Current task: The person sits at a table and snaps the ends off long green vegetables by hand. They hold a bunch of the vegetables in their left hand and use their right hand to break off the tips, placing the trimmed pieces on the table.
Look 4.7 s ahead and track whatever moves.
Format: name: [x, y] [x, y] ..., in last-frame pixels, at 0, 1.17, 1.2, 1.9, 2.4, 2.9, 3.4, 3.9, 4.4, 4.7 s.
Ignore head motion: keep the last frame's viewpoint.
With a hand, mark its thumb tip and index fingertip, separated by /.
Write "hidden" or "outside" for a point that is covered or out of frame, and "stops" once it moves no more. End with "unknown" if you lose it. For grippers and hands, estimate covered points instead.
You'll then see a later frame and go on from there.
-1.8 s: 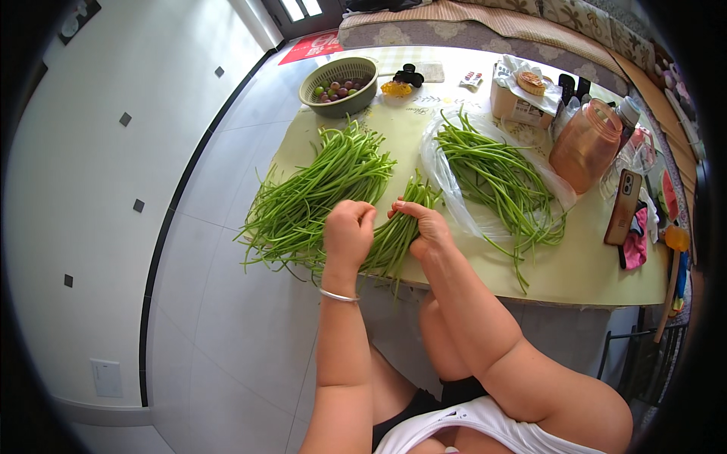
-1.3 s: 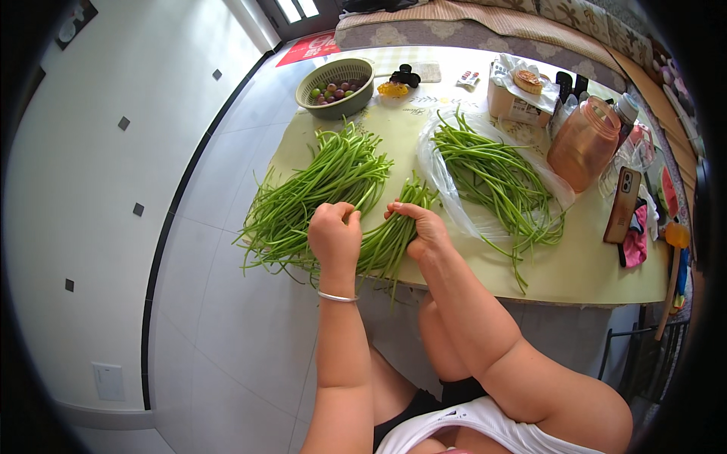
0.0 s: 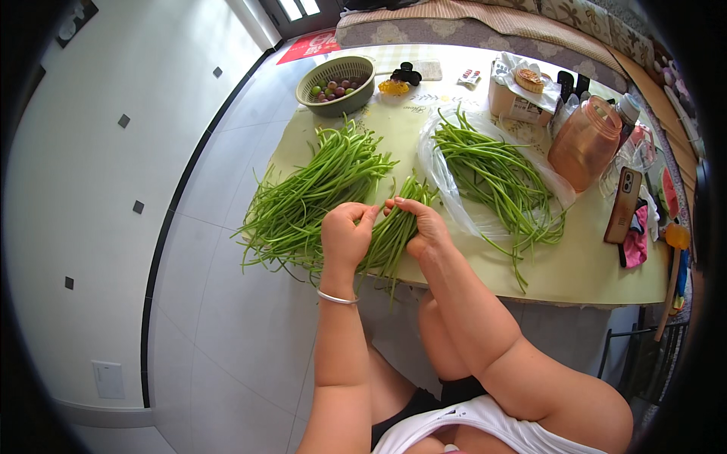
left hand: [374, 209]/[371, 212] [362, 218]/[358, 214] [360, 214]/[355, 209] [350, 213]/[349, 206] [345, 209]/[343, 202] [347, 210]/[346, 203] [367, 231]/[368, 223] [356, 210]/[359, 198] [367, 225]/[364, 222] [358, 211]/[357, 212]

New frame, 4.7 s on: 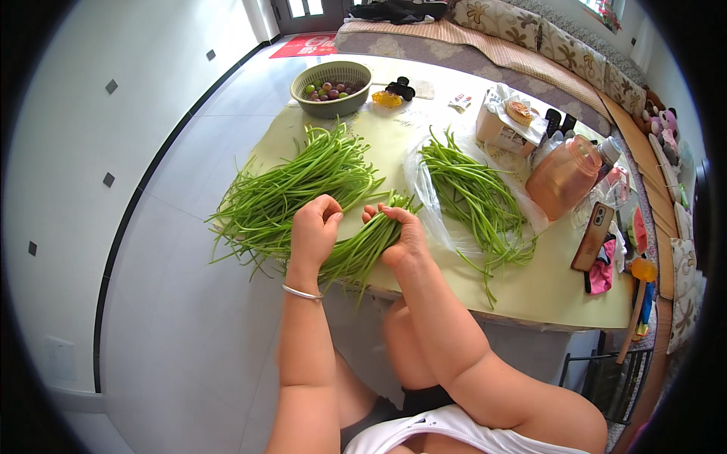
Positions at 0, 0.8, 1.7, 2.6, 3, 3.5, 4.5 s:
left hand: [338, 214]/[337, 214] [330, 211]/[327, 204] [329, 210]/[328, 204] [336, 222]/[333, 214] [335, 219]/[331, 216] [338, 240]/[337, 237] [339, 221]/[337, 218]

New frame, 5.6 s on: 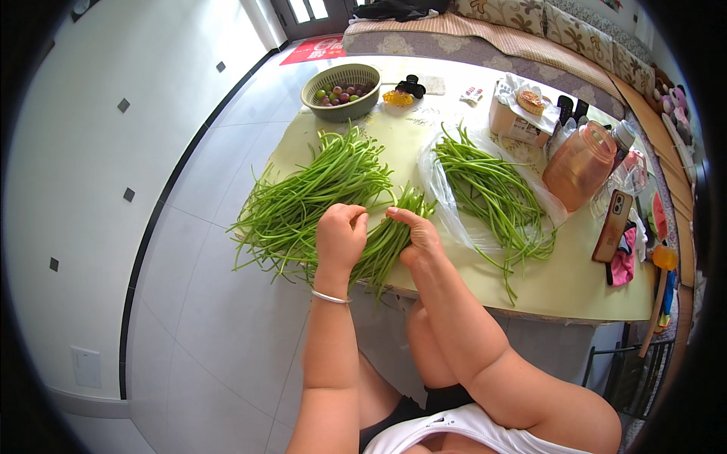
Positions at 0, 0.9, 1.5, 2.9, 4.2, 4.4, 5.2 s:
left hand: [365, 218]/[364, 210] [361, 219]/[358, 211] [365, 224]/[363, 217] [348, 223]/[345, 221] [342, 215]/[335, 209] [346, 212]/[337, 207] [354, 240]/[355, 235]

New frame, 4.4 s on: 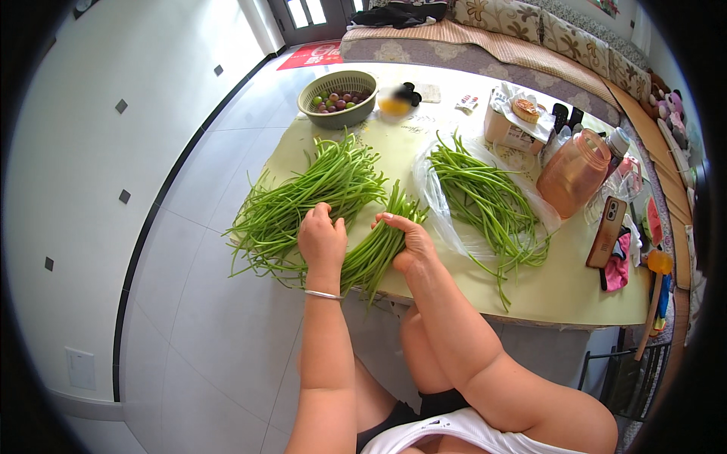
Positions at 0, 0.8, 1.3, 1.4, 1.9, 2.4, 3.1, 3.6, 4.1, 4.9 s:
left hand: [340, 218]/[331, 214] [348, 246]/[349, 242] [343, 219]/[340, 214] [340, 211]/[336, 209] [377, 227]/[378, 222] [347, 228]/[346, 223] [342, 215]/[342, 210] [374, 230]/[376, 223] [327, 224]/[323, 218] [343, 236]/[343, 230]

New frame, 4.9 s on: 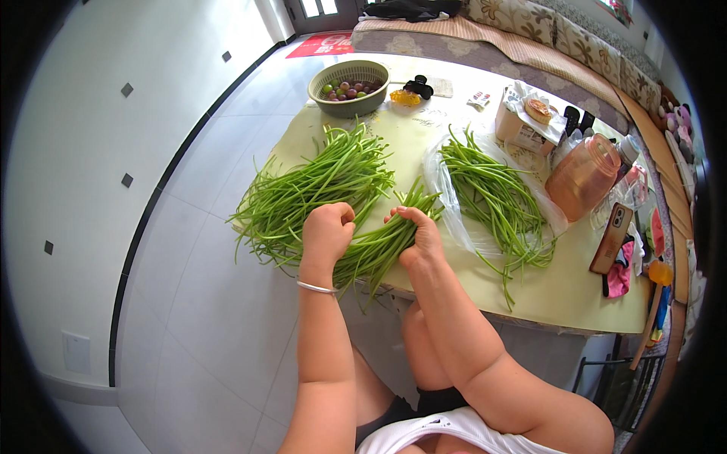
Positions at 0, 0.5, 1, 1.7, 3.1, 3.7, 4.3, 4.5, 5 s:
left hand: [348, 226]/[348, 220] [365, 224]/[361, 208] [360, 221]/[357, 213] [367, 224]/[367, 220] [362, 220]/[357, 202] [343, 219]/[343, 208] [348, 209]/[350, 203] [359, 219]/[349, 209] [362, 220]/[354, 210]

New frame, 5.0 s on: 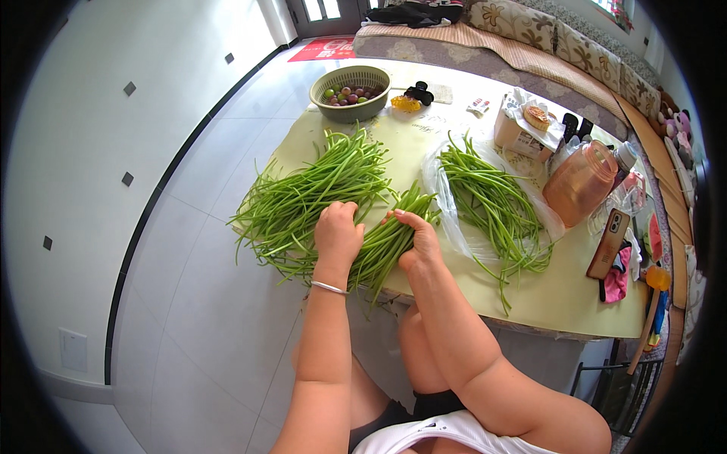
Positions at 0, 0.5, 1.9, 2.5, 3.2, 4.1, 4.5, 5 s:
bunch of long green stalks: [389, 242] [387, 242] [388, 245] [387, 244] [399, 247] [543, 194] [599, 238] [557, 194]
left hand: [361, 225]/[354, 214] [358, 226]/[354, 223] [369, 235]/[381, 221] [362, 236]/[372, 228] [341, 209]/[343, 196] [344, 205]/[344, 195] [344, 209]/[340, 199] [345, 213]/[341, 201]
right hand: [398, 212]/[395, 211] [397, 212]/[393, 213] [391, 212]/[386, 214] [396, 210]/[388, 210] [409, 213]/[402, 211] [606, 127]/[594, 119] [654, 142]/[632, 119] [520, 151]/[519, 136]

